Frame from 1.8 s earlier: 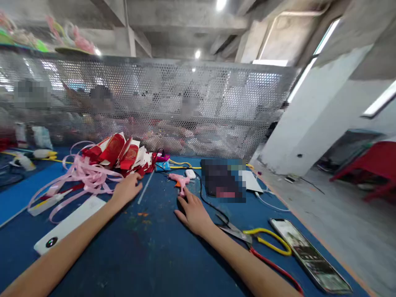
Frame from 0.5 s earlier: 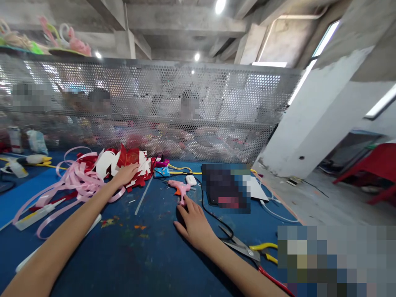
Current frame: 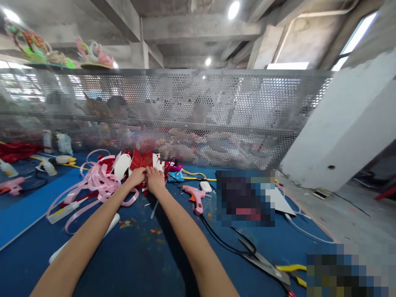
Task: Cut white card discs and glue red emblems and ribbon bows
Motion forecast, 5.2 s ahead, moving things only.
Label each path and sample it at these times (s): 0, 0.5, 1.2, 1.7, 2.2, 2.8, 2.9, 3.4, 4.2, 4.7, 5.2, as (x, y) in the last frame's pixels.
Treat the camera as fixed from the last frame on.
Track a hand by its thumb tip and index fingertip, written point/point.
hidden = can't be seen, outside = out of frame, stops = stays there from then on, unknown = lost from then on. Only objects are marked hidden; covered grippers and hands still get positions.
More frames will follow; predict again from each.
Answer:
pink hot glue gun: (196, 196) (196, 196) (196, 196) (196, 196) (196, 196) (198, 202) (198, 192) (146, 157) (152, 167) stops
scissors with red and yellow handles: (278, 275) (278, 275) (278, 275) (278, 275) (278, 275) (278, 275) (278, 275) (278, 275) (278, 275) (278, 275) (287, 292)
stack of red and white card blanks: (141, 164) (140, 164) (149, 167) (150, 166) (149, 166) (147, 167) (146, 166) (138, 165) stops
red card with gold lettering and white back: hidden hidden hidden hidden hidden hidden hidden (152, 180) (171, 199) (192, 241) (182, 227)
right hand: (148, 176)/(146, 169) (148, 178)/(147, 171) (186, 154)/(183, 154) (179, 170)/(182, 168) (181, 172)/(184, 169) (189, 189)/(192, 186) (192, 181)/(193, 174) (144, 156)/(146, 152) (176, 195)/(170, 197) (198, 248)/(194, 237) outside

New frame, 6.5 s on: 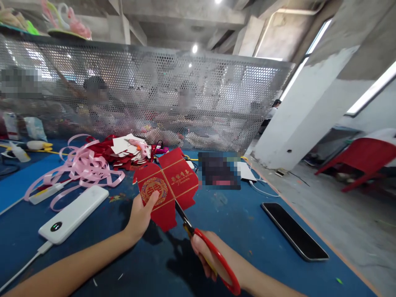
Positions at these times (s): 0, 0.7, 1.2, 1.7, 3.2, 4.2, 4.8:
scissors with red and yellow handles: (189, 228) (184, 218) (185, 219) (190, 222) (216, 203) stops
red card with gold lettering and white back: (168, 186) (165, 184) (165, 187) (174, 201) (178, 178) (175, 204) (175, 206)
rounded card piece with red emblem and white back: hidden hidden hidden hidden (162, 197) (169, 232) (168, 231)
left hand: (156, 190)/(158, 188) (155, 188)/(156, 187) (157, 188)/(160, 186) (172, 203)/(175, 202) (164, 185)/(164, 182) (176, 202)/(176, 196) (177, 203)/(174, 196)
right hand: (191, 234)/(197, 255) (184, 224)/(191, 236) (182, 221)/(189, 242) (189, 212)/(191, 246) (184, 193)/(181, 193) (182, 203)/(178, 205) (181, 204)/(177, 204)

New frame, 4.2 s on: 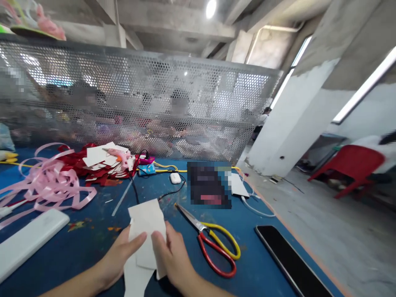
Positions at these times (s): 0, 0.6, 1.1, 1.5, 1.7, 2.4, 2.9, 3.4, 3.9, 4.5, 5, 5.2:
red card with gold lettering and white back: (149, 231) (147, 235) (154, 249) (158, 244) (161, 241) (158, 239) (160, 241) (162, 242) (165, 243) (165, 243) (165, 245) (165, 238)
rounded card piece with red emblem and white back: (136, 272) (126, 290) (135, 282) (139, 231) (136, 249) (119, 271) (123, 276) stops
left hand: (148, 230)/(153, 219) (146, 235)/(148, 221) (152, 243)/(154, 236) (147, 239)/(147, 239) (148, 229)/(149, 226) (141, 228)/(141, 214) (89, 178)/(90, 172) unknown
right hand: (155, 231)/(152, 233) (153, 234)/(151, 233) (158, 248)/(160, 246) (162, 242)/(163, 255) (163, 235)/(164, 247) (158, 242)/(163, 224) (163, 238)/(162, 225) (170, 241)/(167, 225) (193, 219)/(191, 212) (198, 230)/(200, 222) (213, 243)/(211, 234) (204, 223)/(210, 224)

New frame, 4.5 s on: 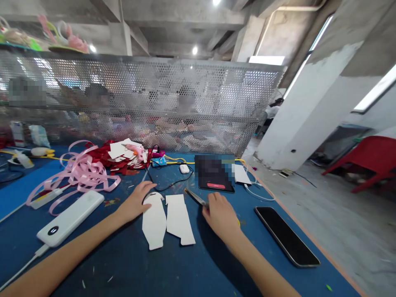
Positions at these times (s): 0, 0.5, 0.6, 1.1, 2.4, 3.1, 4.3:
scissors with red and yellow handles: (204, 205) (208, 210) (209, 202) (195, 205) (186, 219) (186, 220) (191, 224)
red card with gold lettering and white back: (179, 218) (179, 218) (179, 212) (171, 168) (175, 175) (182, 183) (191, 202)
left hand: (152, 201)/(157, 186) (173, 208)/(172, 198) (170, 198)/(166, 195) (163, 173)/(162, 172) (165, 188)/(166, 213) (171, 191)/(166, 217) (183, 207)/(178, 230)
right hand: (205, 208)/(207, 203) (218, 219)/(216, 213) (210, 204)/(216, 205) (194, 213)/(196, 214) (189, 227)/(187, 233) (185, 226)/(191, 235) (192, 219)/(181, 237)

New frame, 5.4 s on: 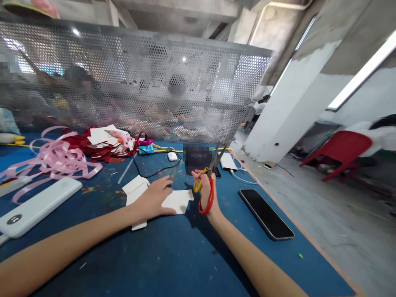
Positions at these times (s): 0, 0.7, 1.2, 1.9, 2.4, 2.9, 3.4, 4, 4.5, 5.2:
scissors with red and yellow handles: hidden (176, 196) (173, 196) (173, 198) (175, 199) (181, 189) (195, 194) (194, 193) (194, 193) (189, 192)
red card with gold lettering and white back: (176, 201) (150, 168) (151, 170) (149, 172) (156, 183) (156, 190) (155, 191) (156, 193) (154, 191) (148, 172)
left hand: (175, 210)/(173, 191) (148, 165)/(147, 157) (149, 167)/(148, 155) (148, 167)/(148, 156) (156, 178)/(159, 170) (160, 184)/(161, 178) (156, 184)/(155, 179) (157, 186)/(157, 181) (155, 183)/(153, 179) (149, 176)/(146, 171)

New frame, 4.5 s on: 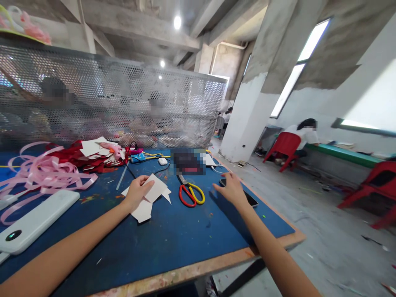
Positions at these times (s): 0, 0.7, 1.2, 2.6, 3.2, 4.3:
scissors with red and yellow handles: (186, 185) (183, 185) hidden (172, 185) (173, 185) (176, 186)
red card with gold lettering and white back: (154, 188) (148, 172) (145, 165) (148, 167) (157, 174) (161, 180)
left hand: (155, 180)/(152, 179) (149, 175)/(144, 172) (143, 168)/(144, 179) (149, 170)/(150, 182) (158, 177)/(154, 195) (162, 183)/(158, 201)
right hand: (214, 185)/(220, 178) (189, 193)/(188, 191) unknown

